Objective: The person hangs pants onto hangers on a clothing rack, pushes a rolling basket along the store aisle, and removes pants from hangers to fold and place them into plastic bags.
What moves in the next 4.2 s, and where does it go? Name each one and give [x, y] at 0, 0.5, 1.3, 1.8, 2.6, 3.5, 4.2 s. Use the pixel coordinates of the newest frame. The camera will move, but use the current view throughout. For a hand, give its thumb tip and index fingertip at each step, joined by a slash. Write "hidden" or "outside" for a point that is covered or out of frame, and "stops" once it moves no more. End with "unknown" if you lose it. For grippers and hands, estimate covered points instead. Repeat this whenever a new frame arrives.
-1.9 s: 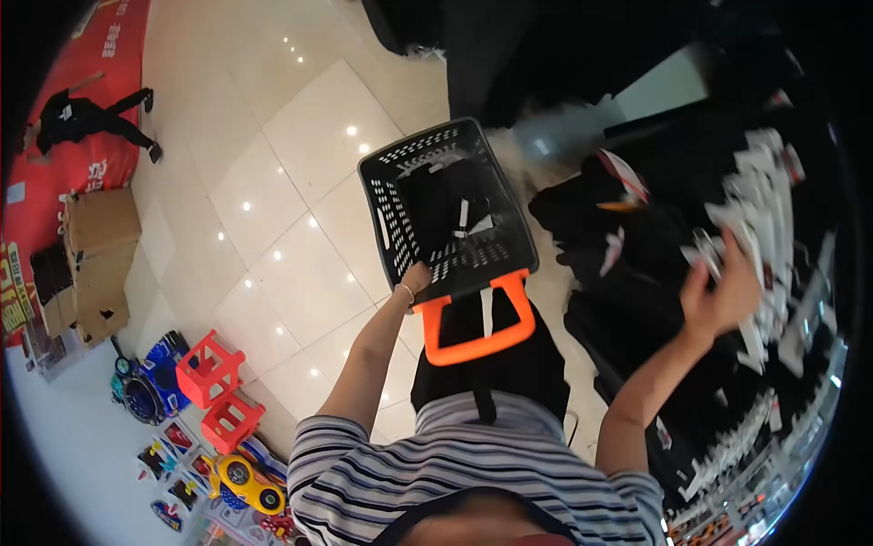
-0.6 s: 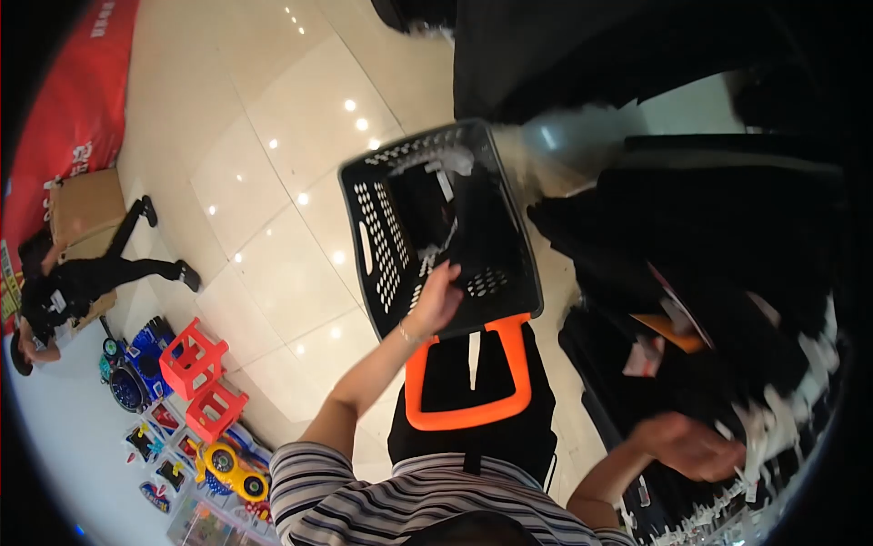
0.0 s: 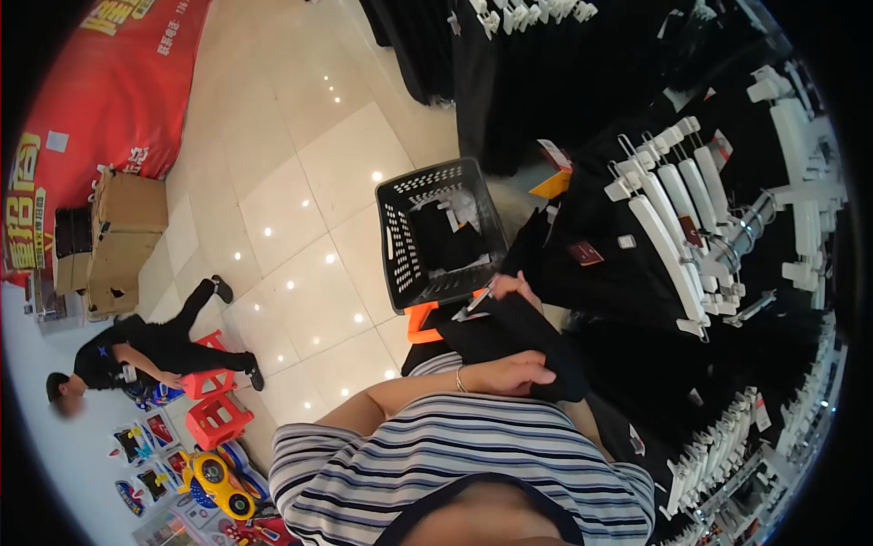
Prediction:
black pants on white clip hanger: [525, 341] [548, 359] [490, 350] [570, 333] [621, 272] [610, 265] [591, 252]
left hand: [550, 373]/[557, 382] [458, 301]/[491, 312] [437, 302]/[440, 307] [504, 296]/[506, 251] [631, 168]/[627, 161] [620, 170]/[616, 157] [577, 191]/[579, 187]
right hand: [513, 288]/[497, 290] [617, 291]/[606, 343] [576, 322]/[574, 306] [648, 359]/[651, 362] [685, 327]/[693, 339] [669, 325]/[677, 335] [613, 307]/[622, 302]

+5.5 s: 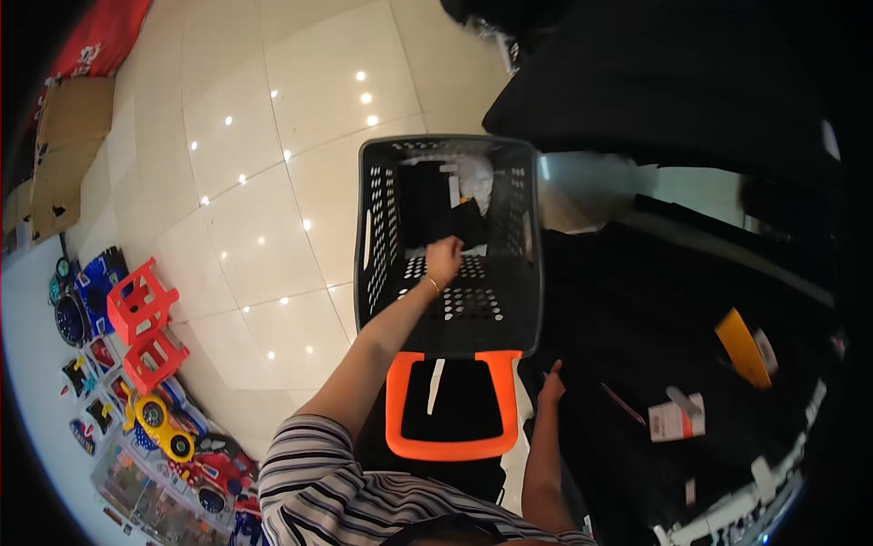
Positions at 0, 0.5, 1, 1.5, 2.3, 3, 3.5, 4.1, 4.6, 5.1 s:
black pants on white clip hanger: [436, 212] [437, 215] [445, 210] [558, 405] [573, 520] outside outside outside outside outside
left hand: [459, 247]/[459, 246] [422, 218]/[401, 210] [447, 234]/[444, 249] outside outside outside outside outside outside outside
right hand: [554, 360]/[548, 377] [570, 352]/[572, 358] [554, 358]/[540, 370] [545, 406]/[522, 395] outside outside outside outside [538, 541]/[539, 528] outside

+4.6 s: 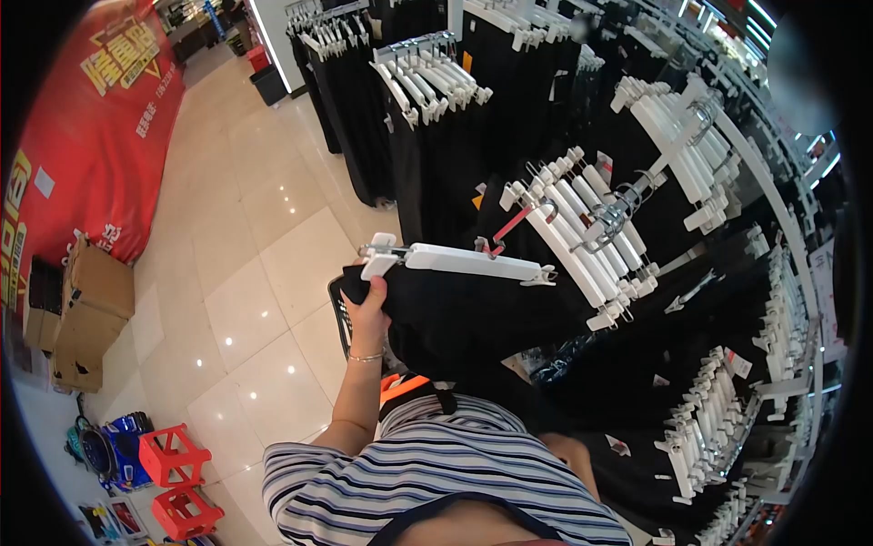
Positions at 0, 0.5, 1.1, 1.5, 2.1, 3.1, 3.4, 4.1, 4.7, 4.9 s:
black pants on white clip hanger: [457, 314] [531, 336] [534, 361] [529, 349] [533, 308] [524, 310] [523, 328] [519, 338] [505, 325] [508, 314]
left hand: [377, 279]/[372, 260] [525, 422]/[550, 392] [514, 265]/[511, 252] [491, 271]/[489, 257] [495, 223]/[494, 217] [485, 271]/[483, 256] [470, 309]/[471, 300] [489, 345]/[490, 335] [505, 240]/[469, 203] [494, 224]/[486, 212]
right hand: [533, 451]/[531, 446] [573, 375]/[553, 336] [610, 395]/[562, 354] [600, 391]/[557, 348] [602, 318]/[555, 288] [560, 345]/[565, 336] [574, 359]/[575, 355] [528, 300]/[540, 276] [523, 298]/[533, 282] [520, 289]/[531, 270]

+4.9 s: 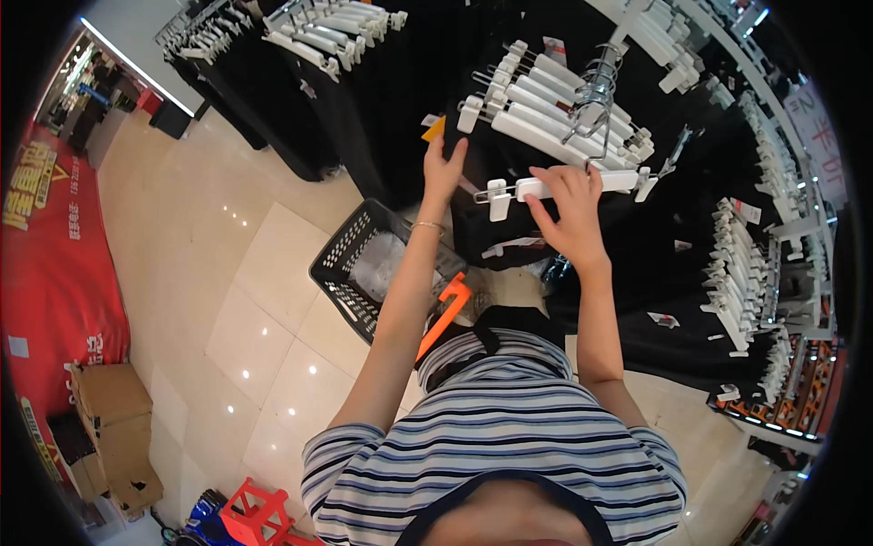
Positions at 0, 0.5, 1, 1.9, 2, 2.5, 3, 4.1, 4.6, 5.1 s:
black pants on white clip hanger: [525, 153] [525, 153] [525, 153] [548, 179] [524, 191] [514, 197] [533, 194] [560, 154] [558, 160] [565, 167]
black pants on white clip hanger: [532, 229] [516, 209] [525, 195] [525, 195] [504, 207] [497, 218] [514, 225] [528, 186] [530, 180] [537, 181]
black pants with yellow tag on white hanger: [567, 138] [567, 138] [567, 138] [567, 138] [567, 138] [567, 138] [567, 138] [580, 133] [574, 140] [628, 175]
left hand: [466, 141]/[451, 132] [466, 160]/[435, 123] [452, 136]/[447, 124] [433, 118]/[449, 118] [427, 113]/[446, 114] [413, 126]/[428, 123] [419, 134]/[433, 138] [501, 141]/[448, 99] [556, 177]/[561, 126] [549, 164]/[559, 127]
right hand: [533, 198]/[539, 173] [517, 164]/[524, 155] [509, 149]/[519, 130] [622, 222]/[625, 206] [624, 207]/[618, 190] [531, 156]/[524, 158] [541, 152]/[528, 159] [614, 188]/[625, 170] [595, 205]/[607, 189] [672, 223]/[675, 213]

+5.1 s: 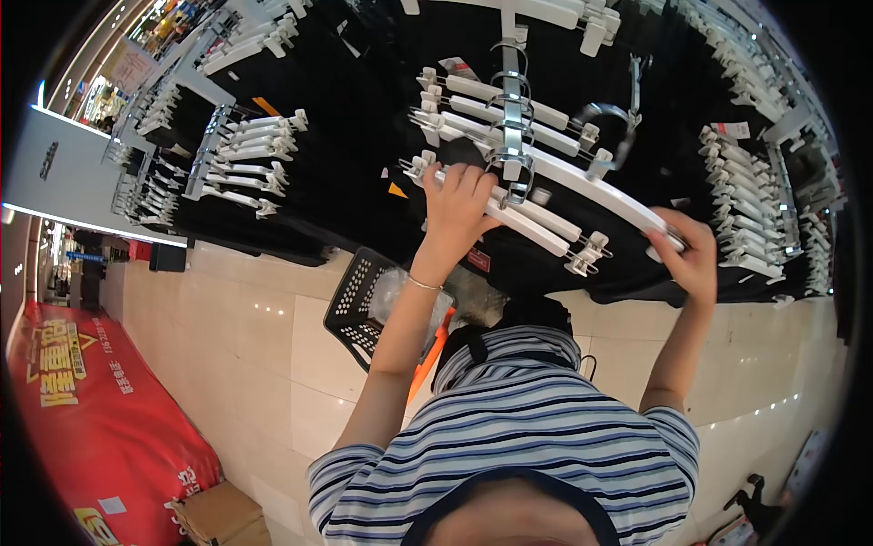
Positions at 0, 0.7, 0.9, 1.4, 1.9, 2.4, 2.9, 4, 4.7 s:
black pants on white clip hanger: [518, 212] [521, 174] [499, 170] [499, 170] [499, 170] [499, 170] [499, 170] hidden hidden
black pants on white clip hanger: [494, 248] [511, 212] [474, 186] [474, 186] [474, 186] [474, 186] [474, 186] [451, 230] [460, 247]
black pants with yellow tag on white hanger: [580, 218] [658, 379] [606, 383] [523, 263] [484, 237] [472, 256] [473, 270] [472, 272] [485, 285]
left hand: [500, 219]/[491, 180] [515, 169]/[492, 135] [512, 195]/[480, 152] [460, 250]/[456, 230] [415, 205]/[412, 193] [399, 212]/[398, 200] [390, 275]/[384, 258] [430, 267]/[415, 263] [466, 313]/[447, 282]
right hand: [650, 234]/[651, 218] [731, 463]/[747, 442] [709, 425]/[716, 403] [616, 240]/[610, 225] [569, 228]/[567, 210] [553, 277]/[555, 256] [545, 241]/[564, 234] [495, 244]/[520, 198] [498, 269]/[508, 210]

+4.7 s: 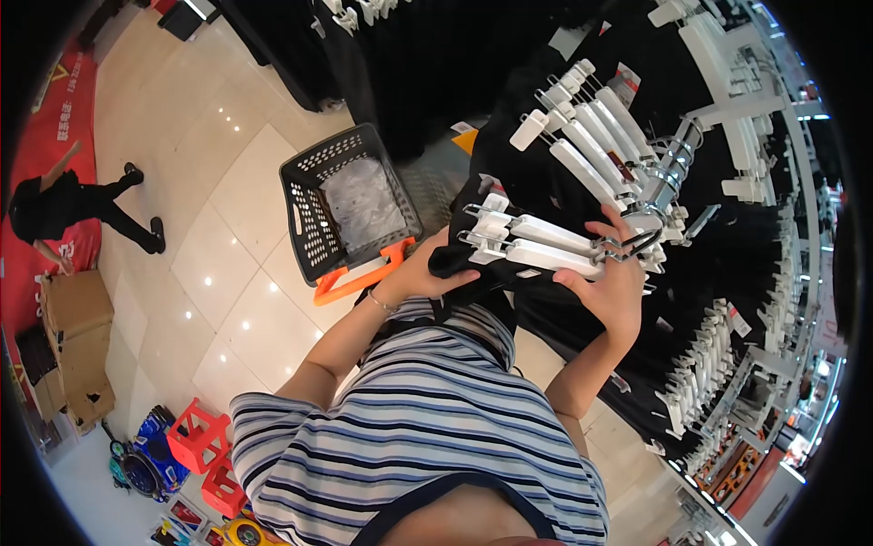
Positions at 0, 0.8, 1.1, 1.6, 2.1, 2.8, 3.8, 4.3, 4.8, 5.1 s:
black pants on white clip hanger: [548, 235] [546, 225] [546, 221] [549, 223] [548, 226] [548, 212] [548, 224] [545, 224] [545, 219] [547, 215]
black pants with yellow tag on white hanger: [525, 277] [520, 266] [520, 260] [521, 261] [517, 266] [512, 245] [511, 260] [509, 260] [509, 256] [510, 252]
left hand: [476, 281]/[478, 238] [559, 219]/[560, 186] [566, 207]/[560, 184] [565, 195]/[560, 197] [570, 192]/[569, 196] [498, 167]/[488, 157] [547, 177]/[540, 168] stops
right hand: [551, 275]/[594, 235] [554, 272]/[581, 220] [553, 270]/[584, 217] [550, 269]/[588, 219] [552, 271]/[592, 215] [550, 251]/[611, 215] [569, 260]/[623, 234] [572, 261]/[627, 238] [570, 258]/[624, 236] [647, 248]/[658, 226]

